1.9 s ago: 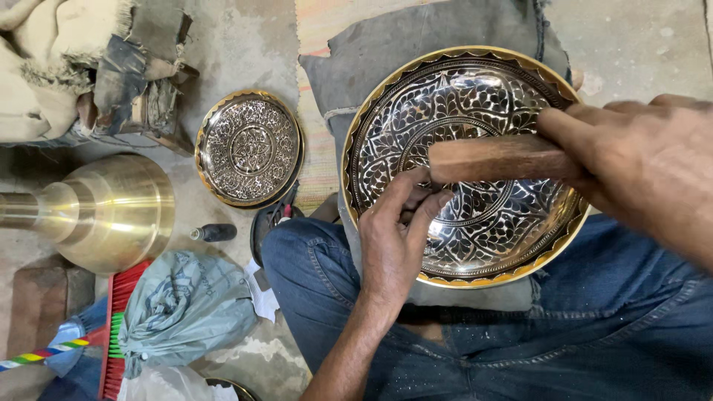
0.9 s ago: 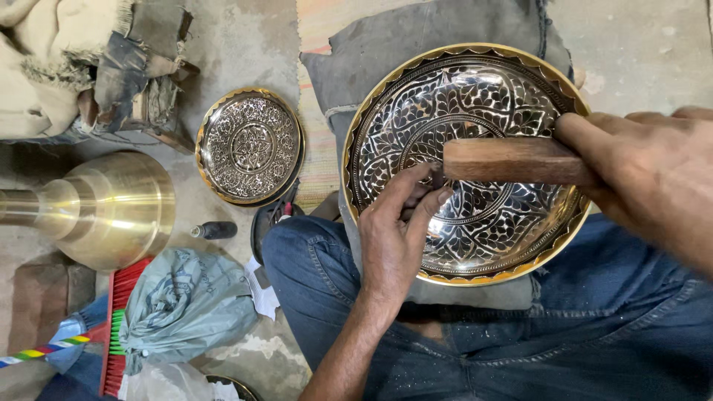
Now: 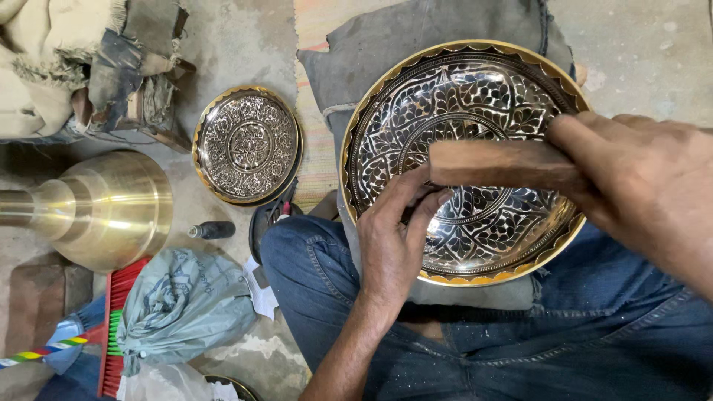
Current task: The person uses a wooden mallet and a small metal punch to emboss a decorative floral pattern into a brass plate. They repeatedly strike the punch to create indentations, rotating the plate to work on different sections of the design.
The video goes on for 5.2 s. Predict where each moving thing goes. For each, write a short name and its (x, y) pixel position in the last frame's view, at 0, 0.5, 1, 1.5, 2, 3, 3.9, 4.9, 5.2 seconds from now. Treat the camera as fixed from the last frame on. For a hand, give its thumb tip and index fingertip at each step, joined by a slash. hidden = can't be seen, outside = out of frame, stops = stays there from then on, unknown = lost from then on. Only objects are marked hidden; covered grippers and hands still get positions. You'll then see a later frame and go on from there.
wooden mallet stick: (515, 165) (515, 167) (554, 101) (523, 162) (503, 212) (598, 74) (579, 62) (569, 143) (577, 129)
small metal punch: (435, 188) (437, 188) (440, 186) (440, 191) (419, 216) (383, 258) (437, 196) (480, 163) (483, 162)
large engraved brass plate: (467, 163) (467, 163) (470, 168) (469, 168) (466, 179) (462, 185) (453, 159) stops
left hand: (440, 198)/(430, 168) (440, 200)/(431, 170) (446, 203)/(434, 177) (442, 208)/(435, 182) (428, 219)/(432, 200) (381, 264)/(376, 246) (447, 211)/(433, 192) (481, 189)/(473, 154) (486, 187)/(479, 152)
right hand: (545, 171)/(558, 142) (568, 190)/(578, 159) (556, 156)/(569, 116) (567, 203)/(564, 160) (569, 243)/(568, 176) (579, 138)/(608, 103) (546, 108)/(569, 84) (598, 160)/(609, 113) (601, 150)/(620, 118)

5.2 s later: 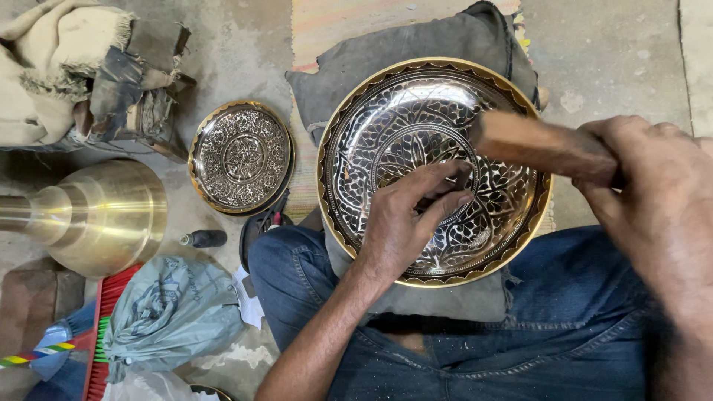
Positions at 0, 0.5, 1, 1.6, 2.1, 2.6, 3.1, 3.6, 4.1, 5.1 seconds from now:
wooden mallet stick: (548, 148) (553, 152) (543, 167) (542, 170) (548, 169) (543, 172) (542, 171) (556, 161) (563, 149) (570, 160)
right hand: (571, 169)/(586, 139) (584, 180)/(597, 154) (591, 189)/(593, 160) (584, 187)/(594, 160) (583, 184)/(594, 154) (582, 202)/(584, 169) (582, 203)/(587, 173) (580, 200)/(586, 169) (573, 192)/(586, 160) (583, 199)/(590, 172)

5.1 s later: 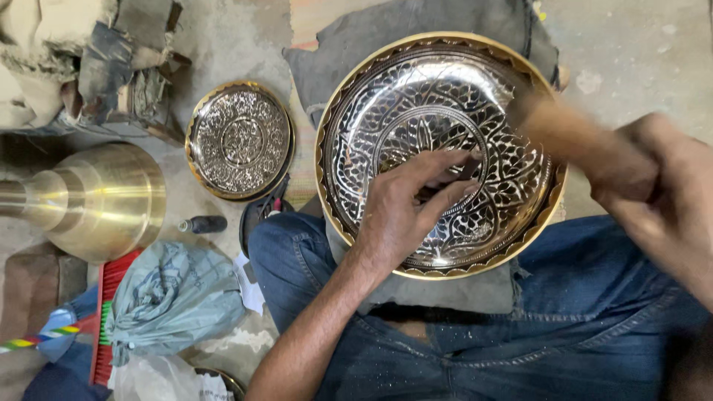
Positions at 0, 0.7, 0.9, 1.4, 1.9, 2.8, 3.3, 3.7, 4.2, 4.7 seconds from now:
wooden mallet stick: (585, 145) (560, 170) (561, 169) (555, 172) (566, 167) (551, 166) (559, 162) (558, 145) (549, 162) (562, 160)
right hand: (597, 187)/(606, 158) (603, 202)/(600, 166) (606, 203)/(606, 171) (609, 206)/(606, 172) (602, 195)/(602, 170) (591, 194)/(588, 161) (593, 193)/(593, 164) (586, 170)/(594, 126) (590, 182)/(598, 144) (591, 190)/(593, 160)

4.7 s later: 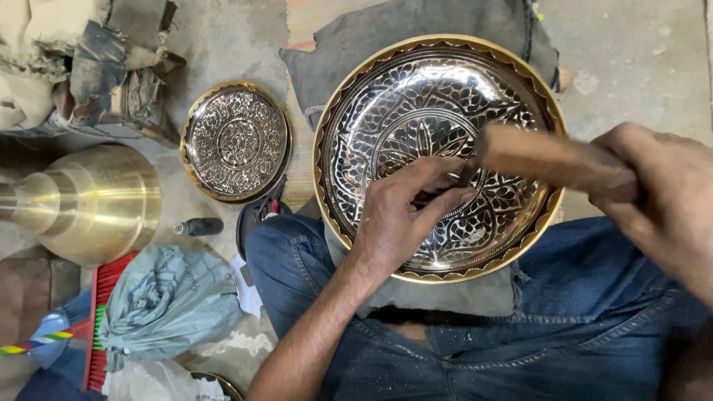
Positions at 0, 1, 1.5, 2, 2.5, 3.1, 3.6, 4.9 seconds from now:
wooden mallet stick: (561, 162) (641, 122) (632, 163) (639, 181) (685, 173) (504, 88) (511, 101) (514, 91)
small metal punch: (466, 176) (348, 166) (401, 196) (399, 183) (428, 141) stops
large engraved brass plate: (439, 158) (442, 162) (455, 175) (458, 175) (451, 169) stops
left hand: (465, 199)/(462, 164) (367, 180)/(352, 157) (408, 205)/(394, 185) (408, 191)/(395, 171) (442, 153)/(428, 127) stops
right hand: (590, 192)/(592, 161) (593, 159)/(627, 163) (576, 195)/(605, 184) (573, 214)/(582, 213) (612, 193)/(643, 212) (560, 117)/(582, 90) (558, 117)/(576, 80) (567, 144)/(587, 107)

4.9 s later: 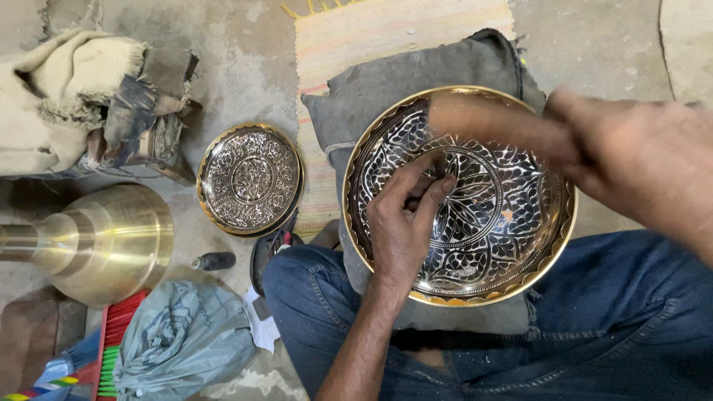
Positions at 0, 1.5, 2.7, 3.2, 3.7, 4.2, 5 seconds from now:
wooden mallet stick: (509, 126) (520, 132) (484, 155) (492, 150) (488, 157) (482, 130) (484, 154)
small metal punch: (439, 168) (446, 170) (428, 189) (428, 187) (425, 193) (428, 184) (429, 189)
left hand: (450, 184)/(437, 157) (449, 190)/(443, 159) (436, 199)/(426, 183) (438, 198)/(425, 173) (437, 199)/(423, 173) (437, 201)/(428, 178) (439, 202)/(433, 185)
right hand: (562, 170)/(576, 137) (566, 184)/(576, 145) (537, 165)/(532, 118) (543, 160)/(543, 116) (531, 164)/(539, 116) (527, 167)/(530, 123) (530, 172)/(548, 147)

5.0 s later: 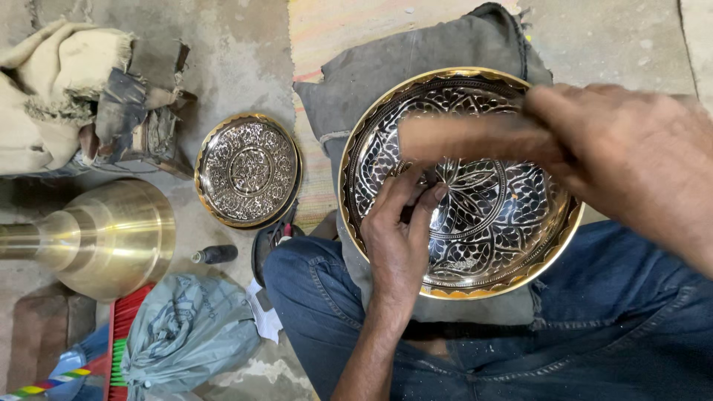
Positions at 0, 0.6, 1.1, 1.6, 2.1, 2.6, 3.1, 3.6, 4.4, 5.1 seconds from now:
wooden mallet stick: (486, 139) (489, 148) (493, 121) (492, 158) (492, 161) (493, 156) (491, 131) (493, 153) (497, 124) (494, 145)
right hand: (535, 157)/(554, 130) (541, 159)/(548, 129) (543, 165)/(545, 130) (550, 177)/(567, 156) (537, 177)/(548, 147) (542, 191)/(544, 137) (545, 144)/(559, 107) (544, 160)/(543, 106) (551, 164)/(561, 127) (552, 176)/(564, 139)

